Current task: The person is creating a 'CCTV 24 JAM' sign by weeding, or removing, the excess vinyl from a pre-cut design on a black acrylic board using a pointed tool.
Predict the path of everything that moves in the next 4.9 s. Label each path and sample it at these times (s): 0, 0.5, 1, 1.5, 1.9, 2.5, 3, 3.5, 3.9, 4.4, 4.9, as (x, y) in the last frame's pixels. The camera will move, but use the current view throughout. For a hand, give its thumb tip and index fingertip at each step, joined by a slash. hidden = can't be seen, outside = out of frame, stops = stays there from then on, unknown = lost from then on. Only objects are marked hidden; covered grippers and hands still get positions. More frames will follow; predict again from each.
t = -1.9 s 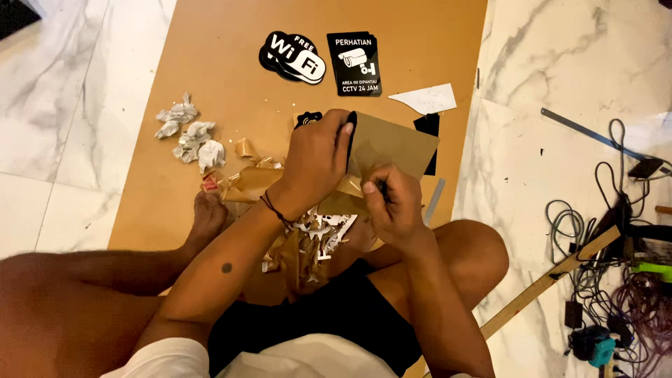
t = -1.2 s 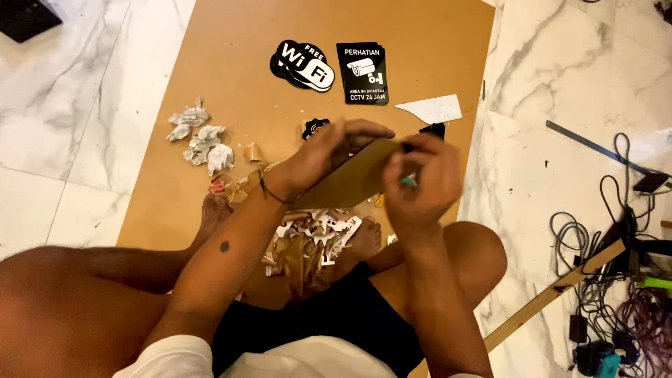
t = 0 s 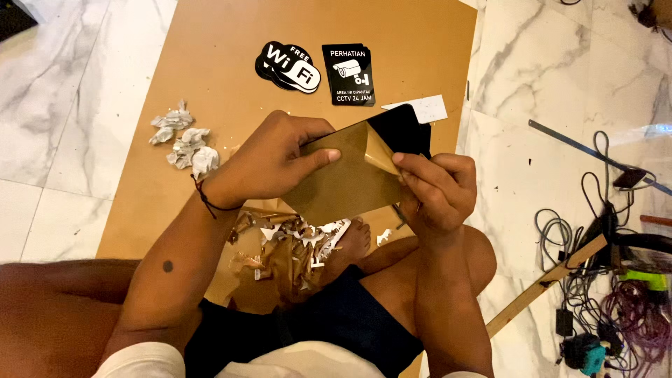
black acrylic CCTV sign: (357, 163) (356, 165) (349, 158) (350, 108) (382, 124) (387, 131) (362, 128) (362, 131) (345, 129) (342, 128) (334, 126)
brown backing paper sheet: (349, 176) (336, 178) (324, 180) (342, 134) (371, 155) (372, 159) (357, 157) (366, 148) (354, 158) (357, 152) (365, 142)
slim yellow craft knife: hidden (442, 168) (436, 170) (414, 184) (400, 194) hidden hidden hidden hidden hidden hidden
left hand: (334, 152)/(336, 152) (329, 154)/(334, 156) (327, 144)/(347, 137) (306, 127)/(320, 108) (335, 138)/(353, 129) (340, 157)/(362, 141) (343, 136)/(346, 142) (346, 142)/(352, 137) (322, 120)/(316, 144) (316, 122)/(313, 143) (305, 133)/(309, 144)
right hand: (400, 163)/(401, 179) (394, 190)/(394, 195) (388, 198)/(387, 202) (425, 175)/(436, 156) (428, 128)/(417, 125) (402, 130)/(398, 136) (378, 140)/(376, 149) (363, 131)/(370, 150) (367, 134)/(362, 159) (374, 139)/(370, 166) (378, 151)/(369, 174)

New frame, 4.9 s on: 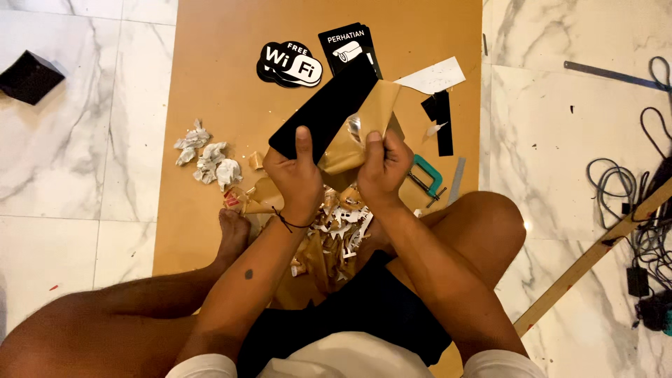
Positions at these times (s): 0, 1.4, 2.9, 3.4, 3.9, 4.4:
black acrylic CCTV sign: (328, 118) (337, 160) (310, 204) (300, 216) (297, 224) (299, 219)
brown backing paper sheet: (362, 128) (356, 135) (331, 165) (332, 175) (348, 186) (370, 191)
left hand: (300, 131)/(306, 141) (323, 146)/(325, 165) (293, 211)/(275, 237) (280, 232)/(258, 261) (275, 240)/(267, 268) (278, 235)/(250, 226)
right hand: (378, 134)/(373, 159) (349, 114)/(361, 128) (358, 114)/(364, 126) (356, 114)/(364, 124) (363, 111)/(371, 120) (383, 109)/(386, 122)

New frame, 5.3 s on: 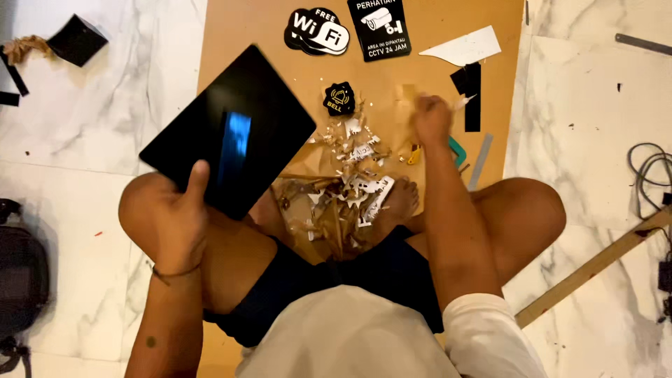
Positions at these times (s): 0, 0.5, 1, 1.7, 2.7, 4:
black acrylic CCTV sign: (229, 131) hidden (358, 103) (377, 1) (289, 62) outside
brown backing paper sheet: (407, 116) (296, 157) stops
slim yellow craft knife: hidden (401, 176) (410, 172) (394, 175) (377, 243) (401, 173)
left hand: (204, 161)/(180, 193) (267, 122)/(281, 118) (333, 119)/(337, 116) (357, 76)/(355, 67) (271, 88)/(264, 79) (287, 115)/(282, 114)
right hand: (426, 92)/(422, 101) (392, 135)/(389, 117) (422, 114)/(415, 99) (413, 114)/(413, 107) (384, 224)/(371, 234) (405, 186)/(397, 179)

